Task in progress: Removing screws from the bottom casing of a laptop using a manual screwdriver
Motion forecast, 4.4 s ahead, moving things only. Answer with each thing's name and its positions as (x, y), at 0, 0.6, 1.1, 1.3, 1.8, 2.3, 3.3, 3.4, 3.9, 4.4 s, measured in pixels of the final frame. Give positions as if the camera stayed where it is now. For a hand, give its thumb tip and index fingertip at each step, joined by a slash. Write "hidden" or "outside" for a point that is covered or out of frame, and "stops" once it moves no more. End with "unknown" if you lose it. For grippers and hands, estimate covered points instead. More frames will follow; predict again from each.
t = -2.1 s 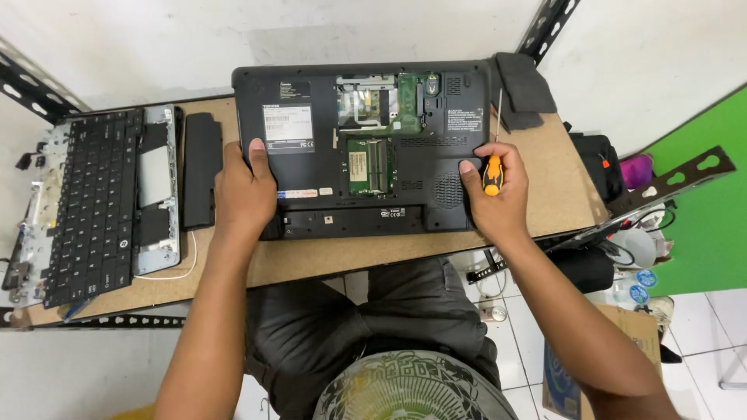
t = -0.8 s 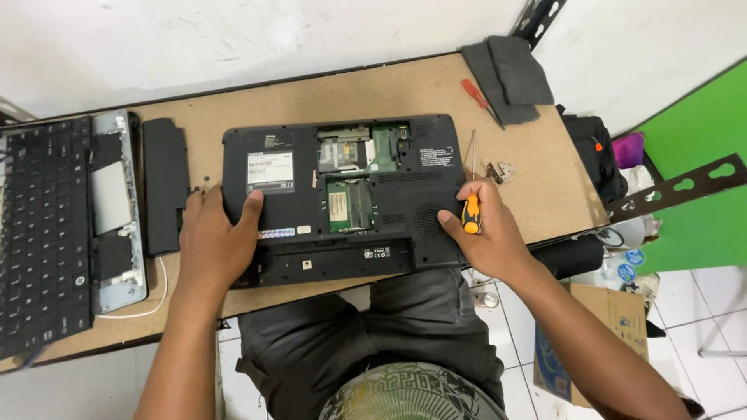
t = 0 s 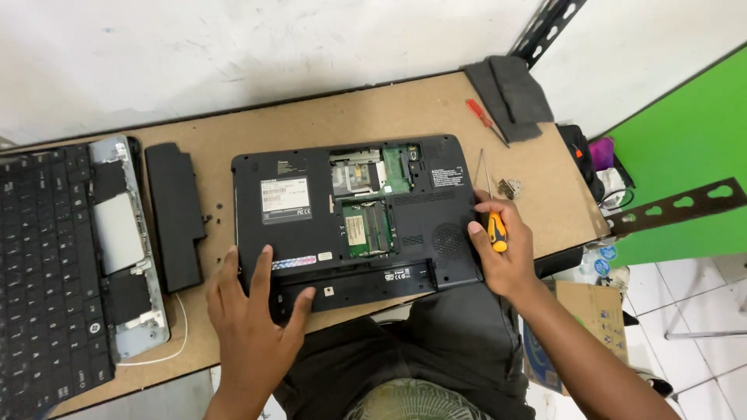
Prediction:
orange and black screwdriver: (495, 219) (510, 221) (538, 233) (566, 221) (615, 223) (585, 235) (500, 266) (500, 265) (497, 263) (497, 273)
left hand: (306, 292)/(269, 250) (296, 281)/(279, 259) (361, 307)/(355, 284) (423, 315)/(422, 310) (444, 294)/(440, 293) (442, 278)/(440, 258) (447, 283)/(453, 271) (446, 282)/(454, 270) (461, 276)/(468, 267) (470, 281)/(473, 269)
right hand: (472, 224)/(476, 209) (495, 227)/(506, 204) (524, 230)/(529, 214) (553, 238)/(557, 206) (606, 217)/(621, 215) (557, 245)/(599, 207) (490, 274)/(515, 245) (487, 272)/(513, 243) (480, 277)/(507, 232) (511, 278)/(494, 254)

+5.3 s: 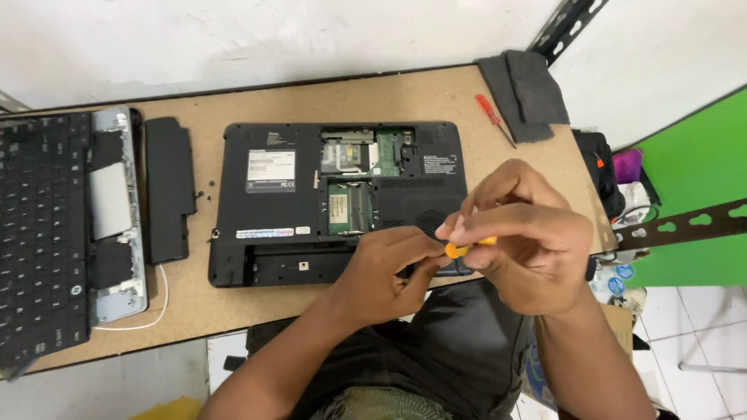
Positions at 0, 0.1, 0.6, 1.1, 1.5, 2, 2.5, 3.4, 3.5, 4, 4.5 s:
orange and black screwdriver: (456, 249) (458, 250) (455, 257) (459, 246) (463, 249) (464, 247) (465, 252) (464, 248) (473, 246) (464, 238) (451, 220)
left hand: (435, 257)/(446, 261) (432, 258)/(445, 262) (435, 259)/(426, 268) (454, 265)/(450, 246) (447, 261)/(435, 266) (437, 262)/(450, 260) (447, 261)/(448, 254) (450, 261)/(431, 268) (453, 261)/(436, 263) (438, 260)/(440, 256) (439, 255)/(437, 255)
right hand: (462, 256)/(459, 233) (462, 257)/(466, 233) (468, 264)/(438, 249) (487, 239)/(454, 233) (485, 241)/(467, 224) (491, 237)/(458, 220) (473, 279)/(468, 217) (449, 266)/(464, 224) (451, 257)/(454, 219) (461, 250)/(455, 205) (451, 236)/(454, 183)

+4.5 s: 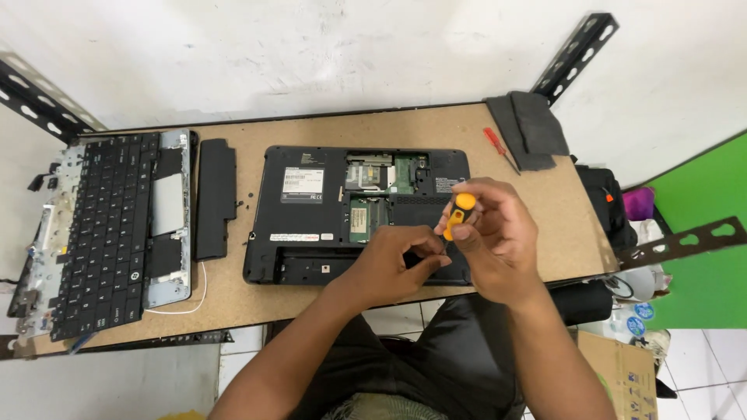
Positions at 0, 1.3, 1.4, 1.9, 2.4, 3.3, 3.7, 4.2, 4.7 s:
orange and black screwdriver: (455, 219) (477, 186) (469, 184) (458, 185) (473, 180) (459, 173) (426, 169) (418, 197) (416, 201)
left hand: (446, 256)/(444, 256) (447, 231)/(442, 226) (444, 234)/(445, 225) (440, 232)/(438, 226) (442, 227)/(447, 221) (409, 251)/(416, 237) (282, 227)/(288, 219) (237, 254)/(248, 252) (241, 259)/(250, 253)
right hand: (455, 231)/(458, 190) (458, 169)/(470, 158) (448, 178)/(462, 145) (435, 188)/(456, 134) (457, 181)/(470, 135) (450, 163)/(471, 115) (423, 154)/(440, 112) (408, 176)/(409, 149) (401, 185)/(400, 159)

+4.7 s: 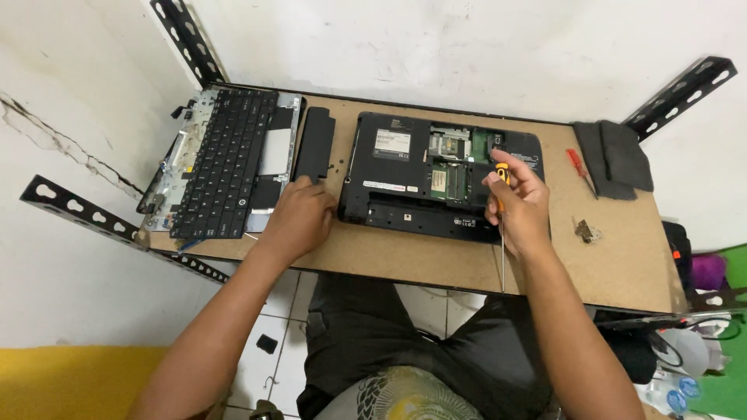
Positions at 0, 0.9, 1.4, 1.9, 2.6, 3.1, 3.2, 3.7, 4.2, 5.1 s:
black laptop base: (441, 177) (446, 178) (479, 191) stops
orange and black screwdriver: (502, 194) (506, 203) (544, 204) (419, 179) (400, 189) (403, 187) (402, 189) (379, 183) (379, 183) (388, 186)
left hand: (327, 213)/(334, 211) (350, 203)/(353, 187) (380, 235)/(386, 221) (378, 239)/(384, 225) (380, 240)/(385, 229) (380, 238)/(386, 227) (380, 238)/(387, 228) (391, 226)/(391, 222) (390, 226)/(390, 216) (395, 217)/(392, 213)
right hand: (491, 176)/(496, 153) (493, 183)/(494, 159) (567, 169)/(553, 154) (422, 178)/(429, 139) (398, 190)/(398, 156) (402, 188)/(401, 157) (400, 189)/(396, 161) (382, 169)/(355, 157) (374, 179)/(355, 157) (386, 184)/(369, 156)

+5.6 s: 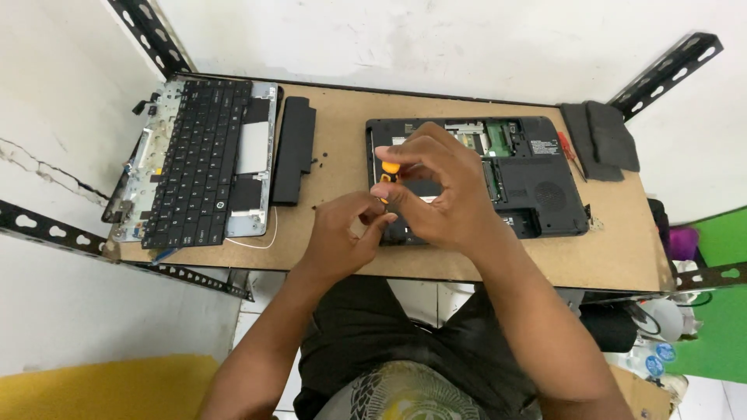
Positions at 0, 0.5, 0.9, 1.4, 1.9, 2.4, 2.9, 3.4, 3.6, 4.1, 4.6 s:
orange and black screwdriver: (388, 182) (389, 186) (395, 187) (391, 185) (388, 192) (389, 193) (391, 197) (398, 192) (394, 183) (388, 197) (392, 199)
right hand: (372, 189)/(379, 153) (398, 174)/(369, 159) (384, 191)/(369, 166) (380, 187)/(385, 159) (389, 188)/(361, 178) (386, 191)/(375, 167) (389, 193)/(384, 175) (406, 167)/(374, 176) (382, 197)/(379, 157) (394, 196)/(374, 169) (394, 194)/(372, 179)

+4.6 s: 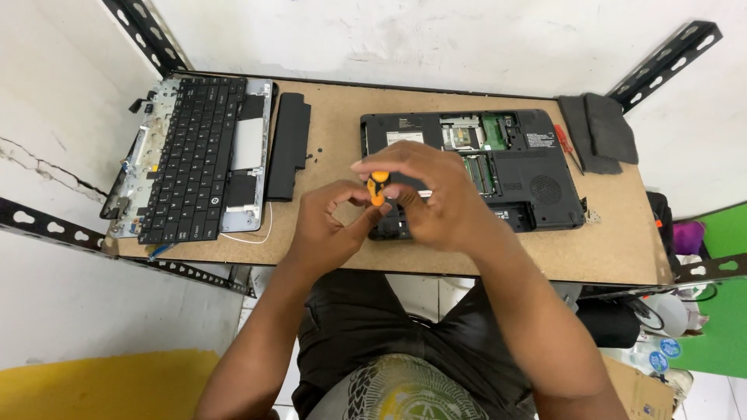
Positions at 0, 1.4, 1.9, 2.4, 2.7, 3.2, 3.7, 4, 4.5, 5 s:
left hand: (382, 203)/(378, 203) (387, 206)/(391, 207) (383, 198)/(376, 207) (371, 200)/(376, 202) (380, 193)/(378, 204) (376, 200)/(386, 201) (400, 200)/(385, 213) (390, 202)/(395, 201) (381, 197)/(377, 199) (387, 199)/(399, 193)
right hand: (379, 186)/(357, 171) (381, 182)/(357, 178) (359, 195)/(344, 180) (377, 182)/(352, 180) (357, 195)/(346, 164) (368, 192)/(352, 173) (361, 198)/(354, 172) (373, 190)/(350, 183) (378, 199)/(355, 155) (380, 184)/(349, 169)

